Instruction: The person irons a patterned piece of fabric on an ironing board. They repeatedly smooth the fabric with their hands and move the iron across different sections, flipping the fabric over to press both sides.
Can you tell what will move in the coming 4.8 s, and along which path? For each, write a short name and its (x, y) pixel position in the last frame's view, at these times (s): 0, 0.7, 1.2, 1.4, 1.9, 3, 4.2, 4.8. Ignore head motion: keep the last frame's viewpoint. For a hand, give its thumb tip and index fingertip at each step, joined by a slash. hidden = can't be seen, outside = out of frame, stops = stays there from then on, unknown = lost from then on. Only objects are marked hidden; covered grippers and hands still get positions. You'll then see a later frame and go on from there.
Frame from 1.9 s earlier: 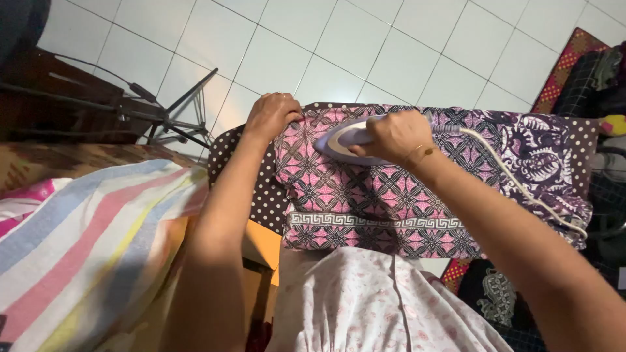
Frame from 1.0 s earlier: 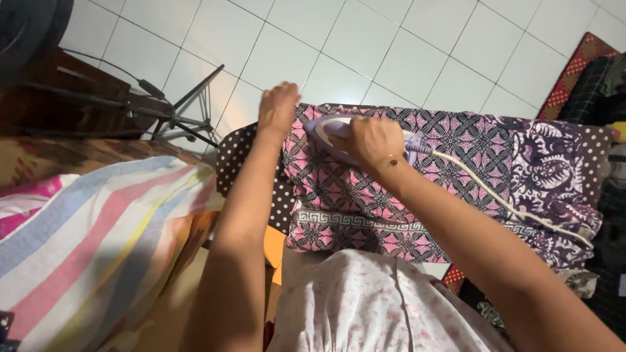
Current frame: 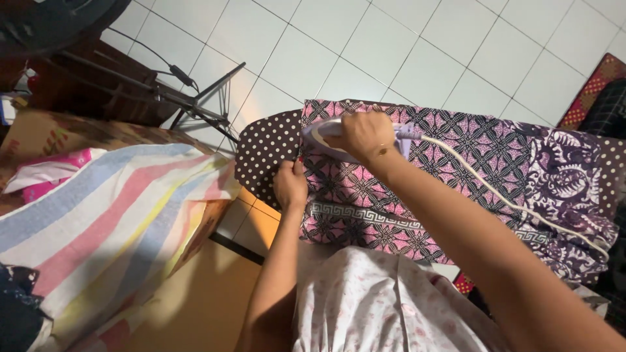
purple and white iron: (354, 140) (365, 149) (465, 159) (510, 169) (523, 189) (427, 193) (331, 172) (362, 196)
pink and black patterned shirt: (450, 186) (455, 188) (471, 184) (478, 187) (498, 189) (461, 189) (435, 185) (432, 186)
left hand: (298, 162)/(298, 169) (309, 178)/(306, 178) (297, 191)/(292, 194) (302, 190)/(298, 193) (320, 202)/(317, 201) (310, 203)/(309, 204) (295, 203)/(295, 201) (294, 210)/(296, 212)
right hand: (322, 142)/(353, 139) (337, 153)/(364, 145) (444, 155)/(474, 152) (493, 163)/(524, 163) (511, 199)/(542, 190) (408, 199)/(436, 187) (299, 170)/(326, 168) (339, 205)/(371, 193)

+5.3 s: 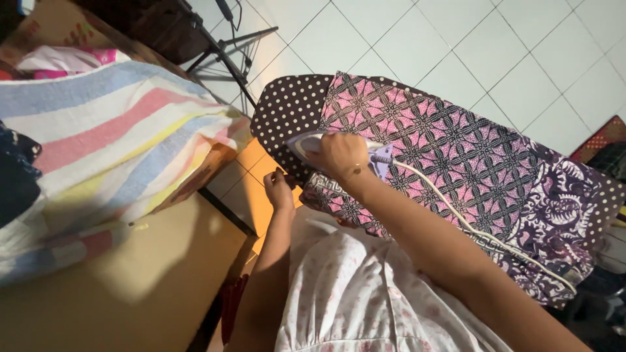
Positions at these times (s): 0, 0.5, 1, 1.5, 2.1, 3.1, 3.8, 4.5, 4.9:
purple and white iron: (336, 154) (390, 164) (371, 142) (356, 124) (357, 164) (363, 152) (348, 121) (362, 155) (403, 178)
pink and black patterned shirt: (446, 181) (449, 170) (453, 171) (460, 177) (460, 177) (447, 173) (448, 170) (482, 191) (474, 190)
left hand: (278, 169)/(281, 172) (332, 109)/(322, 118) (329, 95)/(326, 91) (300, 134)/(296, 145) (289, 180)/(286, 186) (313, 160)/(311, 163) (314, 161)/(308, 164) (293, 167)/(295, 168) (309, 162)/(302, 168)
right hand: (304, 154)/(331, 153) (367, 161)/(397, 164) (344, 135)/(372, 140) (324, 116)/(350, 126) (325, 163)/(352, 167) (340, 142)/(369, 150) (322, 112)/(347, 119) (327, 150)/(347, 158) (371, 172)/(391, 184)

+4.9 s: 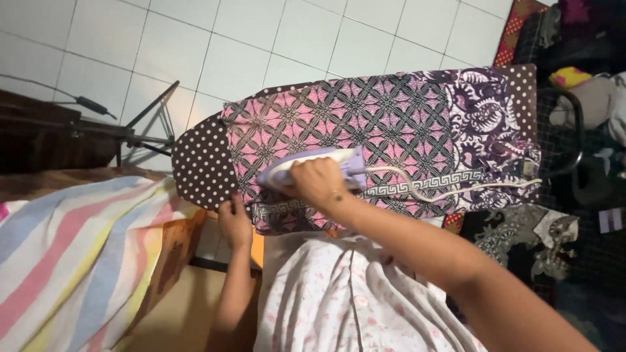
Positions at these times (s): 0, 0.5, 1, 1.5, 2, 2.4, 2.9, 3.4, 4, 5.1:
purple and white iron: (312, 173) (422, 153) (383, 155) (375, 134) (499, 131) (560, 139) (559, 137) (571, 137) stops
pink and black patterned shirt: (384, 149) (382, 152) (384, 154) (376, 153) (370, 155) (370, 155) (370, 155) (384, 156) (391, 149) (383, 151)
left hand: (237, 197)/(236, 203) (240, 201)/(238, 208) (237, 202)/(236, 206) (235, 199)/(231, 204) (302, 193)/(289, 179) (336, 201)/(331, 192) (346, 182)/(339, 164) (262, 187)/(234, 177) (268, 206)/(260, 205) (230, 139)/(227, 144)
right hand: (281, 183)/(306, 184) (410, 155)/(437, 145) (369, 151)/(399, 149) (362, 129)/(388, 129) (512, 117)/(531, 131) (578, 131)/(599, 133) (538, 131)/(554, 127) (498, 165)/(540, 139) (498, 204)/(533, 186) (510, 144)/(550, 114)

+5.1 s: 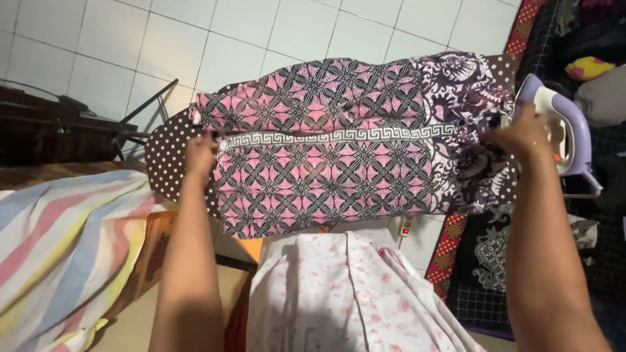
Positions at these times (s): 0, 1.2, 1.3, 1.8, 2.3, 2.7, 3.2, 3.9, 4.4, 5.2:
purple and white iron: (558, 129) (558, 129) (558, 129) (558, 129) (558, 129) (558, 129) (558, 129) (558, 129) (543, 121) (421, 158)
pink and black patterned shirt: (357, 145) (367, 138) (368, 136) (355, 134) (365, 140) (360, 138) (362, 134) stops
left hand: (208, 136)/(207, 141) (239, 137)/(229, 141) (235, 148)/(230, 152) (213, 172)/(214, 180) (215, 179)/(210, 177) (219, 143)/(216, 144) (217, 140)/(214, 140) (307, 137)/(310, 114) (312, 140)/(310, 113) (309, 139)/(301, 110)
right hand: (485, 135)/(526, 101) (445, 142)/(467, 118) (462, 155)/(490, 139) (487, 168)/(497, 171) (465, 162)/(478, 160) (329, 118)/(332, 110) (305, 108)/(309, 105) (359, 86)/(368, 78) (547, 118)/(575, 119) (412, 157)/(439, 149)

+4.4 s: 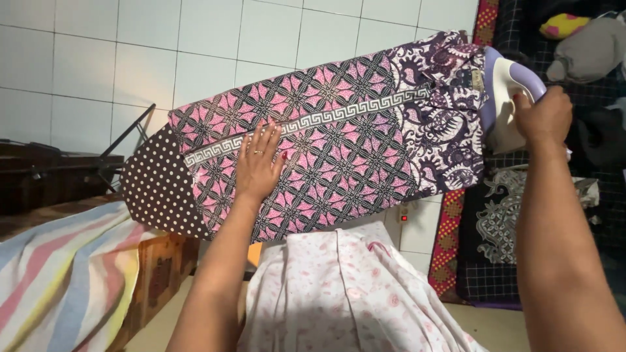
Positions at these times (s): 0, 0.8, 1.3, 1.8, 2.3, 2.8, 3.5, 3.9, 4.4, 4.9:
purple and white iron: (515, 103) (392, 163) (296, 147) (292, 139) (300, 126) (337, 150) (346, 114) (340, 163) (271, 152) (248, 136)
left hand: (284, 154)/(277, 127) (281, 153)/(268, 125) (270, 148)/(258, 123) (268, 148)/(253, 123) (269, 148)/(253, 123) (267, 148)/(252, 122) (267, 147)/(250, 121) (257, 145)/(249, 120) (251, 146)/(237, 123) (232, 159)/(226, 147)
right hand: (518, 99)/(546, 97) (383, 162)/(410, 149) (292, 142)/(319, 139) (290, 132)/(316, 132) (299, 115)/(325, 117) (335, 144)/(362, 148) (343, 97)/(367, 106) (339, 155)/(367, 155) (273, 142)/(300, 139) (250, 122)/(275, 116)

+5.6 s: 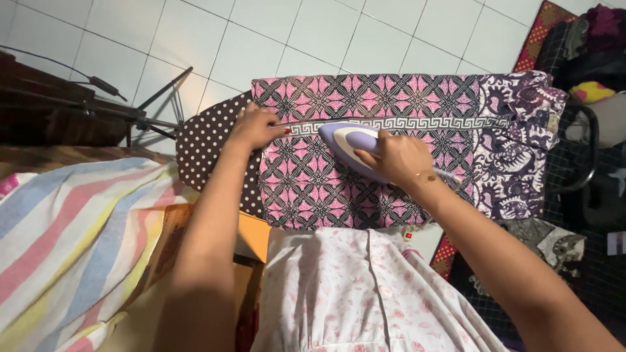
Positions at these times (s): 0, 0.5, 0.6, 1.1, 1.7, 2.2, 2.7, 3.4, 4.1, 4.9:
purple and white iron: (369, 153) (323, 128) (316, 123) (323, 138) (305, 153) (287, 151) (323, 167) (279, 165) (298, 183) (290, 181)
pink and black patterned shirt: (405, 149) (405, 149) (405, 149) (402, 144) (401, 141) (398, 138) (386, 138) (381, 138) (366, 138) (371, 134)
left hand: (288, 134)/(278, 131) (262, 135)/(255, 139) (266, 147)/(260, 154) (269, 158)/(267, 165) (266, 156)/(265, 163) (270, 181)/(264, 180) (266, 183)/(265, 189) (275, 200)/(274, 197) (258, 201)/(260, 203) (269, 209)/(270, 211)
right hand: (358, 153)/(381, 142) (304, 124)/(327, 122) (296, 117)/(319, 116) (307, 134)/(331, 131) (284, 156)/(307, 145) (264, 155)/(286, 146) (306, 172)/(329, 159) (255, 171)/(277, 154) (280, 192)/(299, 173) (270, 187)/(290, 170)

